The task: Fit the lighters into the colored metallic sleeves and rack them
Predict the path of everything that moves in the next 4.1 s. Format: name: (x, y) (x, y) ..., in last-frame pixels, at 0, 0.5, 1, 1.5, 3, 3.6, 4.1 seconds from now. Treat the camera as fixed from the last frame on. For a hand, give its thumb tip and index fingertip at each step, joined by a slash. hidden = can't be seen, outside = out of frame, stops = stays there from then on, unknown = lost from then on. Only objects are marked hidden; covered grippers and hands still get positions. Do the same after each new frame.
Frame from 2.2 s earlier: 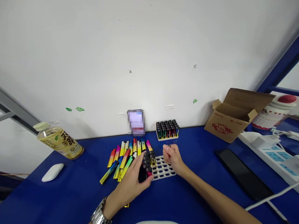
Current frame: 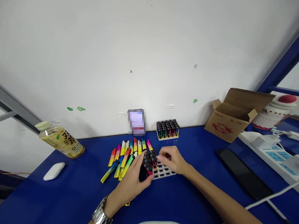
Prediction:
pink and gold lighter: (150, 146) (155, 145) (164, 140) (170, 149) stops
right hand: (157, 155)/(159, 160) (157, 149)/(157, 152) (164, 141)/(165, 140) (166, 146)/(170, 156) (162, 154)/(172, 160) stops

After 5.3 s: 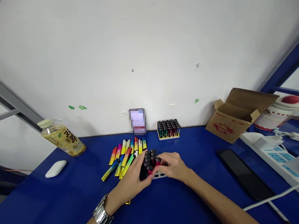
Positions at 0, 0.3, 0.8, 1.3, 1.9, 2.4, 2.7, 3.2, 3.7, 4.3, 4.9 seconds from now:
pink and gold lighter: (157, 164) (157, 167) (152, 171) stops
blue and gold lighter: (144, 142) (144, 142) (144, 142) (145, 144) (146, 146) (149, 140) (158, 139) (161, 140) (161, 140) (160, 141) (156, 141)
left hand: (150, 172)/(148, 149) (151, 172)/(147, 148) (152, 173)/(146, 149) (151, 181)/(147, 157) (150, 181)/(147, 157) (149, 182)/(147, 156) (150, 181)/(147, 156) (149, 180)/(147, 156) (150, 181)/(147, 156) (150, 180)/(147, 156) (148, 172)/(144, 150)
right hand: (152, 167)/(159, 165) (157, 163)/(156, 161) (161, 155)/(165, 164) (146, 145)/(145, 147) (151, 142)/(147, 141) (150, 144)/(149, 138) (157, 139)/(156, 137) (155, 143)/(164, 147) (156, 144)/(164, 148) (155, 145)/(163, 148) (156, 135)/(152, 142)

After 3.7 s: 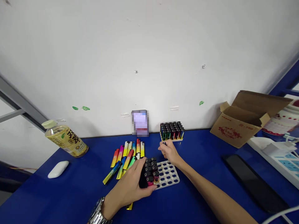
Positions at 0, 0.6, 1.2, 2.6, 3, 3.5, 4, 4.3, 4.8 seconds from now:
white perforated lighter rack: (162, 175) (161, 175) (160, 168) (161, 174) (162, 174) (161, 174) (159, 169) stops
blue and gold lighter: (164, 144) (164, 145) (160, 145) (156, 176) stops
silver and gold lighter: (143, 149) (143, 149) (143, 149) (143, 149) (144, 152) (152, 145) (166, 141) stops
left hand: (152, 185)/(149, 159) (153, 185)/(149, 159) (151, 176)/(146, 152) (151, 185)/(148, 158) (151, 185)/(148, 158) (151, 183)/(147, 157) (149, 177)/(145, 154) stops
right hand: (159, 147)/(167, 151) (158, 148)/(167, 152) (160, 138)/(155, 145) (143, 146)/(143, 151) (146, 149)/(144, 150) (152, 148)/(148, 144) (163, 133)/(165, 145) (163, 134)/(166, 146) (163, 137)/(166, 147)

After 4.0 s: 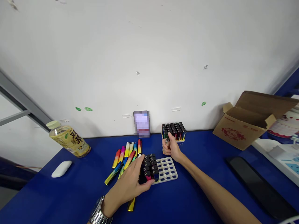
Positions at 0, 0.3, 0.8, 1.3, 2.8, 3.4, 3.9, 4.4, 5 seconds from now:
silver and gold lighter: (167, 142) (166, 143) (166, 144) (166, 144) (161, 156) (159, 158) stops
green and gold lighter: (134, 160) (134, 160) (134, 160) (134, 160) (134, 160) (134, 160) (134, 160) (137, 163) (165, 132)
silver and gold lighter: (131, 205) (131, 205) (131, 205) (131, 205) (131, 205) (131, 205) (135, 190) (137, 167) (154, 138)
left hand: (150, 178)/(146, 155) (151, 179)/(146, 155) (150, 178)/(145, 155) (150, 178)/(146, 156) (151, 179)/(146, 156) (152, 181)/(146, 154) (131, 197)/(133, 199) (131, 168)/(130, 172) (160, 140)/(153, 146)
right hand: (164, 134)/(166, 146) (164, 135)/(168, 148) (164, 138)/(168, 149) (163, 137)/(167, 149) (158, 151)/(165, 158) (157, 161)/(163, 159) (161, 143)/(162, 156) (161, 143)/(163, 157) (161, 135)/(158, 138)

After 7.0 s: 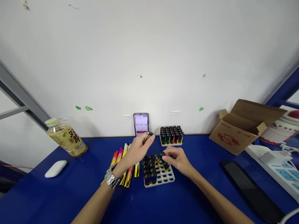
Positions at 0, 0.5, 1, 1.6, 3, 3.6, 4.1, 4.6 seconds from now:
green and gold lighter: (164, 162) (159, 162) (158, 163) (158, 163) (158, 163) (158, 163) (158, 163) hidden
silver and gold lighter: (148, 137) (148, 137) (148, 137) (145, 139) (162, 165) (158, 167) stops
red and gold lighter: hidden hidden hidden hidden hidden hidden (135, 152) (149, 149)
silver and gold lighter: (137, 170) (137, 170) (137, 170) (137, 170) (137, 170) (137, 170) (138, 149) (158, 147)
left hand: (154, 136)/(147, 145) (155, 136)/(149, 145) (156, 136)/(147, 145) (149, 137)/(141, 148) (132, 149)/(130, 151) (134, 157)/(134, 159) (137, 155)/(133, 160) (163, 149)/(158, 160)
right hand: (161, 157)/(162, 159) (161, 159)/(158, 163) (164, 156)/(168, 167) (163, 153)/(171, 164) (165, 163)/(164, 164) (159, 169)/(160, 164) (164, 154)/(165, 159) (157, 152)/(150, 147)

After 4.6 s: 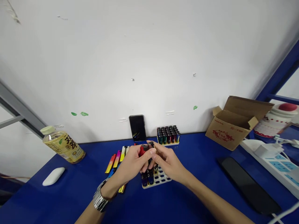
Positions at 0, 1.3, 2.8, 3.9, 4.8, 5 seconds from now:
red and gold lighter: (143, 151) (138, 143) (145, 134) (144, 141) (147, 144) (147, 145)
silver and gold lighter: (150, 147) (171, 150) (161, 168) (165, 169) (167, 165) (168, 162)
left hand: (157, 149)/(153, 161) (147, 137)/(146, 148) (146, 128)/(149, 139) (152, 139)/(144, 148) (149, 145)/(145, 152) (152, 143)/(146, 151)
right hand: (151, 153)/(145, 148) (169, 146)/(170, 155) (154, 173)/(163, 178) (154, 177)/(169, 176) (158, 168)/(168, 173) (160, 162)/(167, 168)

